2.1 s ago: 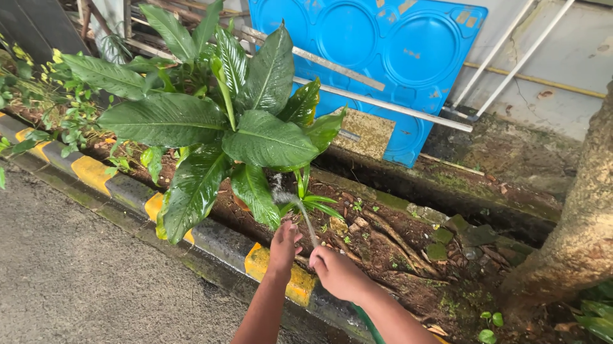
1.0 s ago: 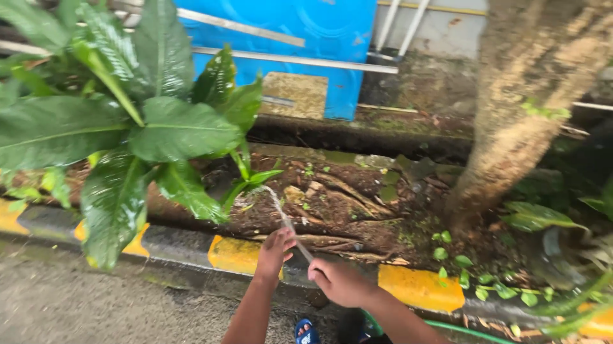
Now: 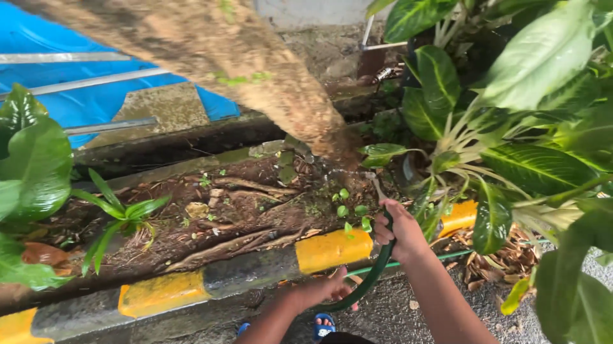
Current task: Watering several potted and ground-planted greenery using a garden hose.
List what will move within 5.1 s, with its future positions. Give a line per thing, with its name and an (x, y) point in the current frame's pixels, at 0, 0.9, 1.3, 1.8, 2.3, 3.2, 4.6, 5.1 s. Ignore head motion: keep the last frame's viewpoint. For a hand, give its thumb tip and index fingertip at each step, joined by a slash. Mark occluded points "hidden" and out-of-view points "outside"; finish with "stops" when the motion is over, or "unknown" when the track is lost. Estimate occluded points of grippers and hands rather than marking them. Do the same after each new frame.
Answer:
green garden hose: (381, 261) (365, 239) (335, 214) (426, 119) outside outside outside outside
left hand: (340, 266)/(354, 290) (346, 268)/(335, 295) (326, 231)/(327, 255) (280, 128)/(282, 128) (259, 143)/(265, 153) outside (164, 73)/(165, 80) (195, 68)/(204, 78)
right hand: (389, 204)/(382, 205) (357, 176)/(352, 177) (317, 151)/(325, 126) (330, 37)/outside outside unknown

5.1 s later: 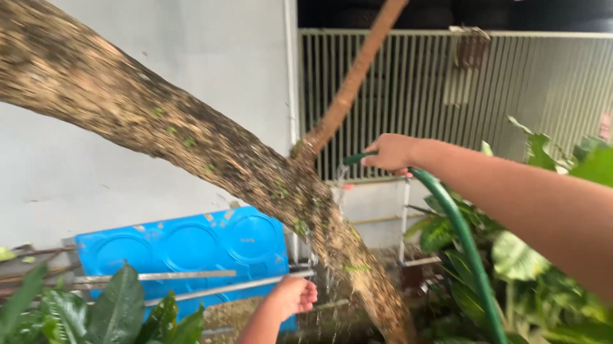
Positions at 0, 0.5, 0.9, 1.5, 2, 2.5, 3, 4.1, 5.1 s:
green garden hose: (441, 196) (484, 302) (474, 339) outside outside outside outside outside outside
left hand: (307, 281)/(313, 287) (371, 292)/(372, 296) (407, 316)/(413, 327) outside outside outside outside outside outside
right hand: (366, 165)/(363, 166) (420, 242)/(418, 233) (427, 265)/(419, 263) outside outside outside outside outside outside

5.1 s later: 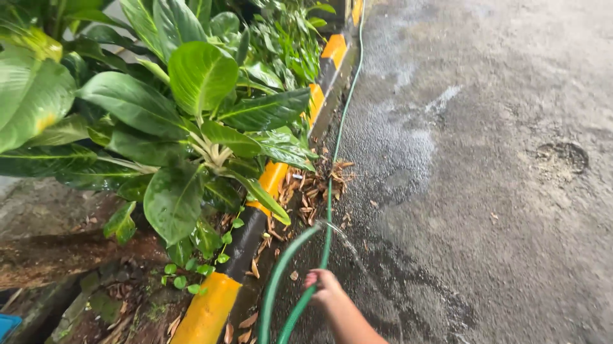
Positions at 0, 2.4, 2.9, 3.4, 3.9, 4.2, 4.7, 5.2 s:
green garden hose: (301, 306) outside outside outside outside outside outside outside
right hand: (311, 265)/(316, 270) outside unknown

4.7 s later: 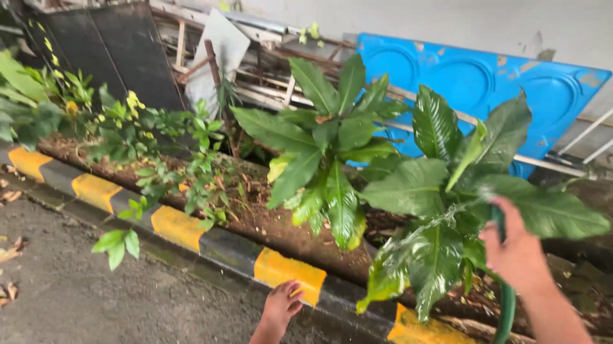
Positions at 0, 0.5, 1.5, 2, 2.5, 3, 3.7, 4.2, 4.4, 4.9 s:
green garden hose: (507, 298) (459, 281) (426, 217) (402, 230) (396, 251) (402, 278) (396, 245) (408, 270) (402, 261) (405, 258)
left hand: (289, 283)/(295, 281) (290, 260)/(292, 258) (471, 266)/(472, 251) (370, 199)/(361, 214) (455, 254)/(465, 239) (423, 235)/(437, 221) (462, 292)/(449, 285) (384, 210)/(386, 208) (359, 223)/(357, 215) (386, 244)/(386, 234)
right hand: (488, 225)/(502, 196) (453, 213)/(459, 196) (425, 216)/(427, 209) (399, 229)/(406, 226) (392, 249)/(397, 241) (431, 236)/(425, 228) (405, 214)/(406, 214) (415, 225)/(413, 225) (407, 215)/(406, 215) (398, 214)/(398, 216)

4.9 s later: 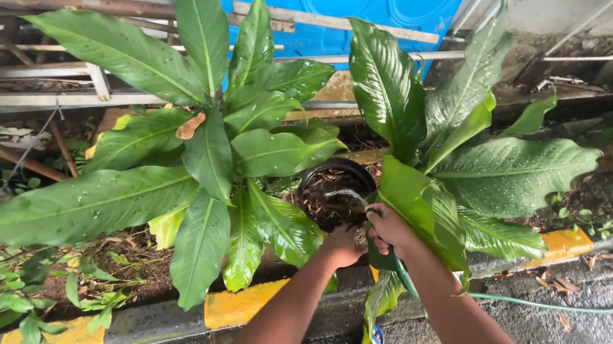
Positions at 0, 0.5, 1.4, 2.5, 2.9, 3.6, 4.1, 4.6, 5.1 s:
green garden hose: (402, 273) (404, 275) (407, 281) (413, 291) (405, 278) (380, 225) (373, 225) (385, 222) (361, 238)
left hand: (362, 247)/(351, 227) (282, 263)/(276, 243) (460, 232)/(439, 184) (474, 251)/(458, 212) (369, 218)/(357, 172) (322, 116)/(318, 112) (308, 124)/(306, 119) (287, 152)/(275, 151) (319, 135)/(318, 125)
right hand: (368, 214)/(366, 212) (371, 214)/(369, 211) (383, 212)/(380, 205) (379, 227)/(379, 221) (374, 236)/(373, 220) (375, 231)/(370, 223) (372, 230)/(370, 219) (379, 226)/(377, 218) (356, 239)/(351, 226)

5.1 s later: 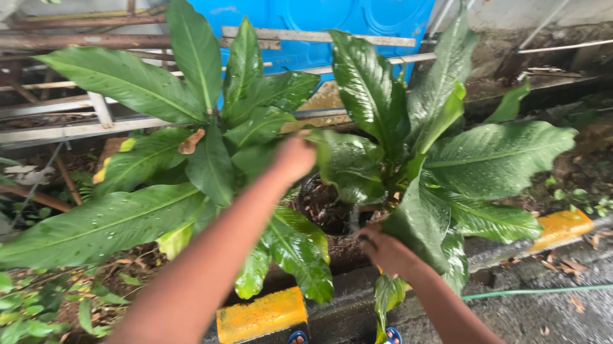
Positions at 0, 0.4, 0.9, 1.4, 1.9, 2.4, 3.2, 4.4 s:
green garden hose: (368, 242) (342, 242) (307, 261) (328, 261) (314, 234) (289, 244) (297, 253) (305, 256)
left hand: (318, 147)/(317, 138) (299, 219)/(304, 208) (268, 256)/(243, 244) (249, 258)/(226, 259) (302, 262)/(310, 235) (217, 253)/(216, 216) (244, 240)/(247, 234) (218, 241)/(223, 235)
right hand: (363, 243)/(357, 232) (338, 249)/(334, 238) (302, 266)/(296, 252) (326, 270)/(316, 259) (311, 242)/(305, 233) (282, 248)/(278, 239) (290, 256)/(291, 248) (296, 262)/(295, 253)

